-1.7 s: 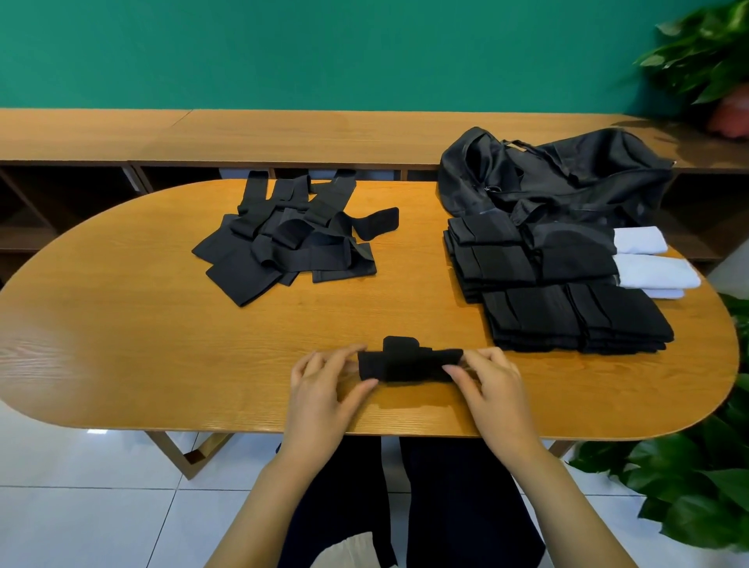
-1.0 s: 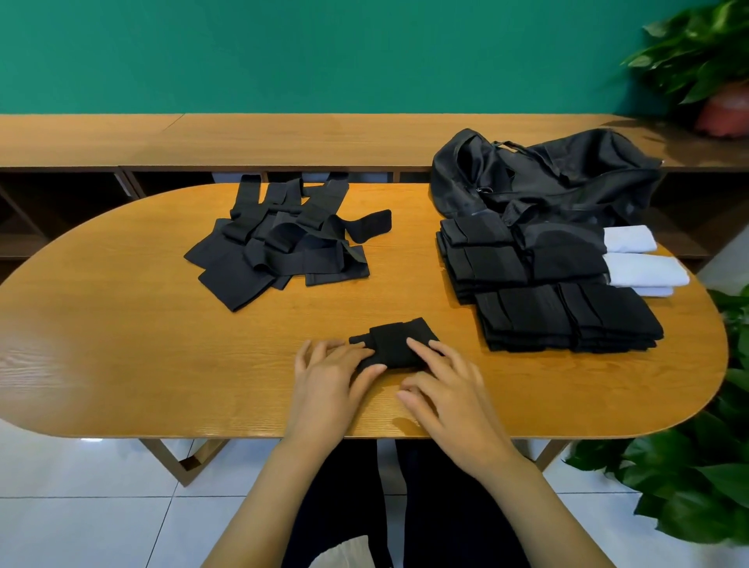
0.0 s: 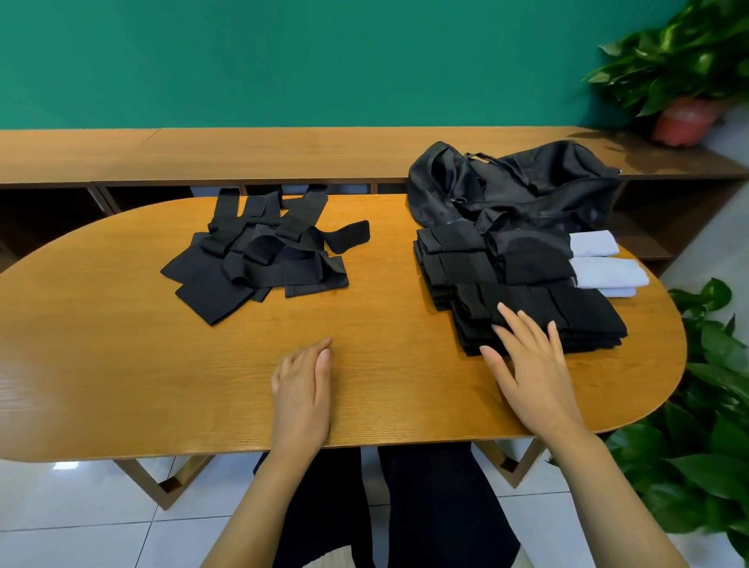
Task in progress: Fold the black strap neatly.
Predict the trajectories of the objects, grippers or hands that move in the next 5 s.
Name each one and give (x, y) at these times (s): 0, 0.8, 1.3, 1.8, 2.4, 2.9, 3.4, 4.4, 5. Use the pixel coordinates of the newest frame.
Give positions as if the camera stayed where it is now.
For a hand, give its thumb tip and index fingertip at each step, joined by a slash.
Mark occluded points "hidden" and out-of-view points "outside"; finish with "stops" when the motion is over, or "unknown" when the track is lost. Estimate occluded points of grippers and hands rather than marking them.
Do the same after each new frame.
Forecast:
black wrist wrap with strap: (212, 296) (212, 296) (212, 295) (330, 352) (358, 374) (376, 378) (369, 377) (345, 381) (369, 385)
left hand: (321, 349)/(332, 335) (327, 351)/(335, 341) (255, 328)/(229, 307) (362, 376)/(371, 359) (348, 399)/(346, 385) (360, 387)/(358, 387) (353, 403)/(344, 372) (325, 380)/(318, 359) (369, 411)/(363, 389)
right hand: (484, 345)/(489, 325) (361, 348)/(365, 329) (364, 345)/(367, 332) (366, 347)/(357, 331) (383, 349)/(380, 368) (399, 390)/(393, 367) (413, 380)/(403, 370) (372, 373)/(371, 343) (393, 399)/(385, 372)

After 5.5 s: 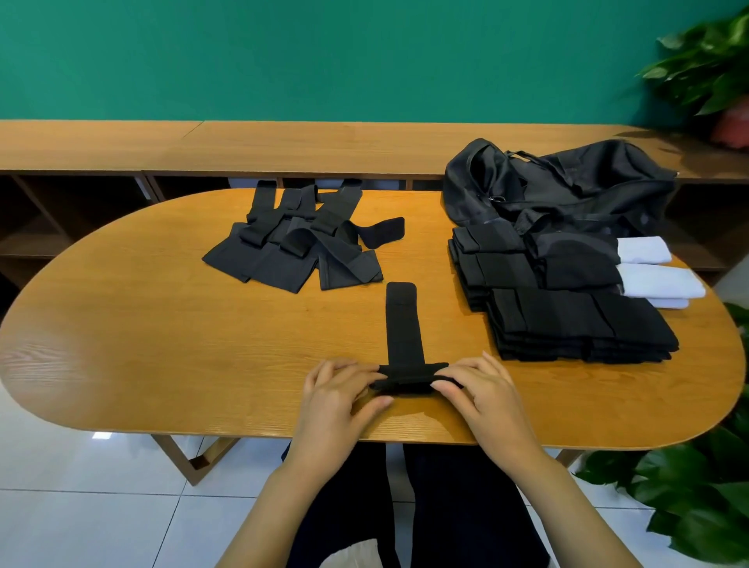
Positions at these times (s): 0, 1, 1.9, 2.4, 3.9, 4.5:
black wrist wrap with strap: (410, 378) (408, 364) (409, 376) (407, 377) (401, 339) (401, 360)
left hand: (394, 395)/(387, 372) (376, 368)/(355, 331) (382, 351)/(402, 334) (398, 367)/(404, 336) (365, 333)/(362, 329) (367, 339)/(361, 333)
right hand: (434, 378)/(429, 372) (442, 367)/(447, 352) (438, 381)/(427, 354) (429, 378)/(421, 352) (412, 330)/(416, 300) (399, 368)/(398, 354)

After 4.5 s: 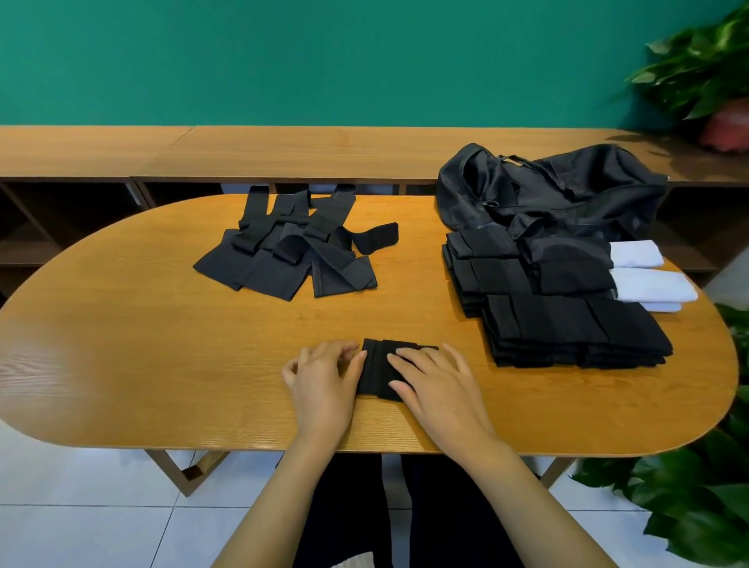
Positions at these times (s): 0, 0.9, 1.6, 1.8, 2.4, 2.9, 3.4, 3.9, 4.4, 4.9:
black wrist wrap with strap: (537, 319) (537, 319) (577, 323) (587, 323) stops
black wrist wrap with strap: (396, 369) (449, 342) (485, 343) (495, 342) (502, 343) stops
black wrist wrap with strap: (343, 278) (343, 278) (343, 278) (343, 278) (343, 278) (363, 299) (375, 341) (381, 336) (379, 335) (392, 346)
black wrist wrap with strap: (276, 278) (276, 278) (276, 278) (276, 278) (276, 278) (276, 278) (309, 297) (312, 294) (318, 294) (289, 293)
stack of folded black wraps: (536, 334) (536, 334) (576, 338) (586, 339) stops
stack of folded black wraps: (625, 333) (625, 333) (669, 339) (679, 339) stops
left hand: (362, 348)/(355, 342) (352, 351)/(357, 348) (352, 353)/(359, 352) (351, 353)/(358, 352) (347, 312)/(334, 293) (367, 332)/(366, 316) (367, 347)/(374, 335) (373, 302)/(377, 301) (294, 273)/(279, 251) (313, 314)/(309, 300)
right hand: (394, 377)/(393, 362) (419, 367)/(426, 333) (458, 364)/(464, 337) (470, 362)/(474, 334) (402, 348)/(408, 335) (408, 343)/(411, 332) (411, 342)/(411, 337) (404, 345)/(406, 322) (407, 344)/(407, 339) (414, 346)/(420, 359)

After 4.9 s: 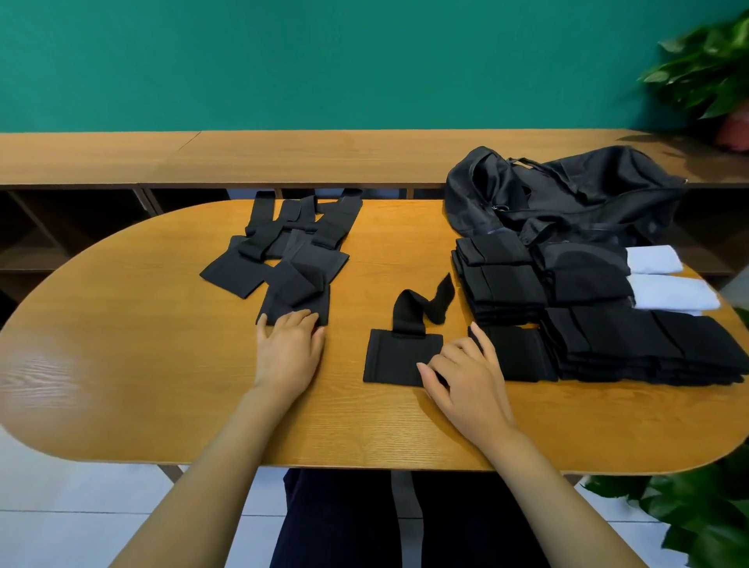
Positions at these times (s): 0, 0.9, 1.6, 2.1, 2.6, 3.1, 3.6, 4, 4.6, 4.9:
black wrist wrap with strap: (403, 357) (396, 373) (397, 372) (392, 375) (394, 381) (395, 386) (400, 376) stops
left hand: (321, 323)/(316, 309) (367, 274)/(347, 254) (391, 393)/(390, 373) (375, 384)/(377, 375) (384, 400)/(374, 354) (364, 380)/(372, 368) (373, 382)/(364, 373) (375, 384)/(343, 325) (391, 401)/(385, 367) (390, 398)/(382, 366)
right hand: (425, 357)/(431, 371) (418, 369)/(426, 386) (433, 377)/(430, 359) (436, 381)/(426, 374) (450, 373)/(436, 367) (448, 374)/(428, 360) (433, 380)/(438, 379) (434, 379)/(449, 328) (423, 396)/(421, 358) (429, 388)/(419, 371)

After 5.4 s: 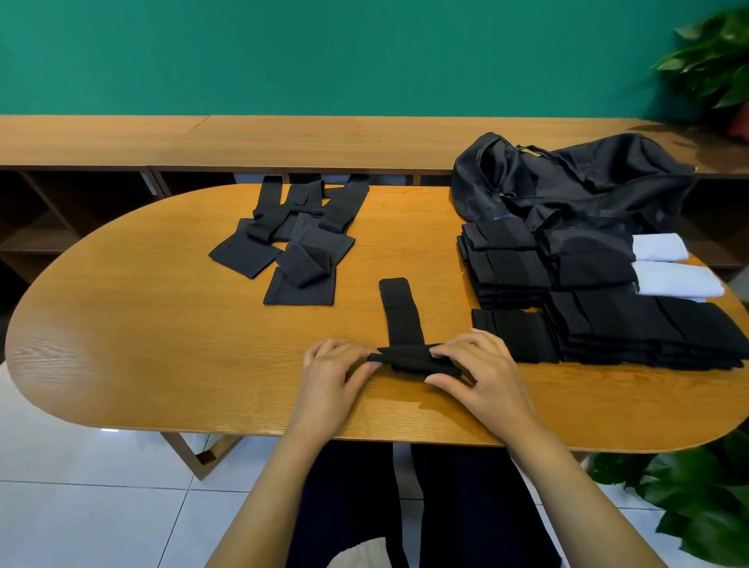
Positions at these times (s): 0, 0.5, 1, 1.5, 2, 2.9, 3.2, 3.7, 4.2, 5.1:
black wrist wrap with strap: (411, 360) (412, 356) (412, 354) (407, 363) (402, 354) (412, 357) (412, 352) (415, 347) (403, 343) (496, 310)
left hand: (377, 361)/(382, 349) (379, 359)/(375, 334) (381, 360)/(358, 308) (407, 397)/(402, 349) (399, 376)/(397, 351) (370, 358)/(379, 345) (373, 353)/(376, 338) (373, 358)/(359, 309) (392, 370)/(390, 341) (373, 346)/(366, 316)
right hand: (432, 369)/(432, 345) (443, 358)/(439, 340) (445, 356)/(455, 310) (427, 370)/(422, 342) (426, 374)/(419, 357) (430, 369)/(436, 338) (444, 355)/(445, 339) (450, 351)/(465, 304) (435, 360)/(431, 348) (501, 349)/(507, 337)

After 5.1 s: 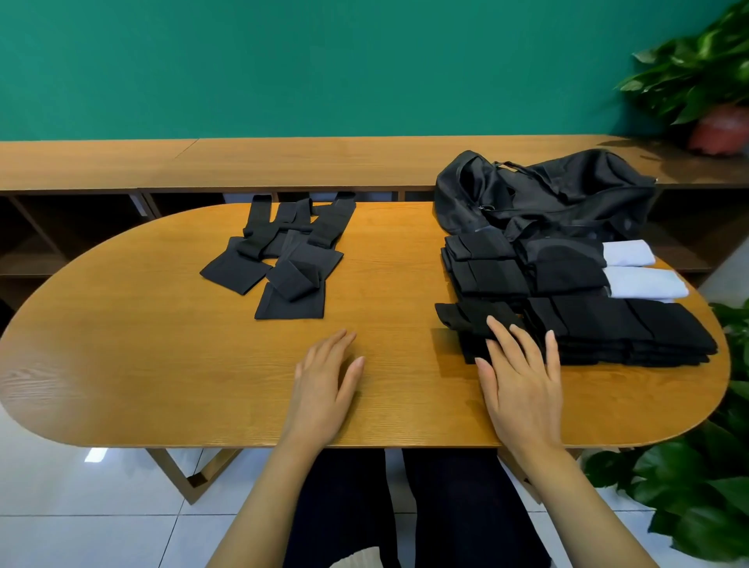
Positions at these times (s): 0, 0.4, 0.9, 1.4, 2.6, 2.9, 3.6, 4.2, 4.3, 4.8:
black wrist wrap with strap: (477, 316) (495, 330) stops
black wrist wrap with strap: (291, 295) (291, 295) (291, 295) (291, 295) (357, 342) (363, 346) (365, 358) (389, 361) (388, 359) (375, 339)
left hand: (362, 354)/(355, 327) (359, 357)/(355, 333) (355, 354)/(353, 334) (316, 327)/(294, 308) (334, 282)/(323, 301) (338, 301)/(329, 312) (340, 322)/(334, 315) (382, 338)/(376, 328) (381, 335)/(383, 308) (368, 360)/(365, 332)
right hand: (483, 352)/(490, 342) (488, 357)/(501, 363) (419, 347)/(427, 336) (382, 344)/(388, 327) (389, 343)/(389, 350) (392, 342)/(395, 349) (386, 347)/(393, 354) (406, 338)/(415, 359) (404, 338)/(411, 357) (396, 340)/(390, 341)

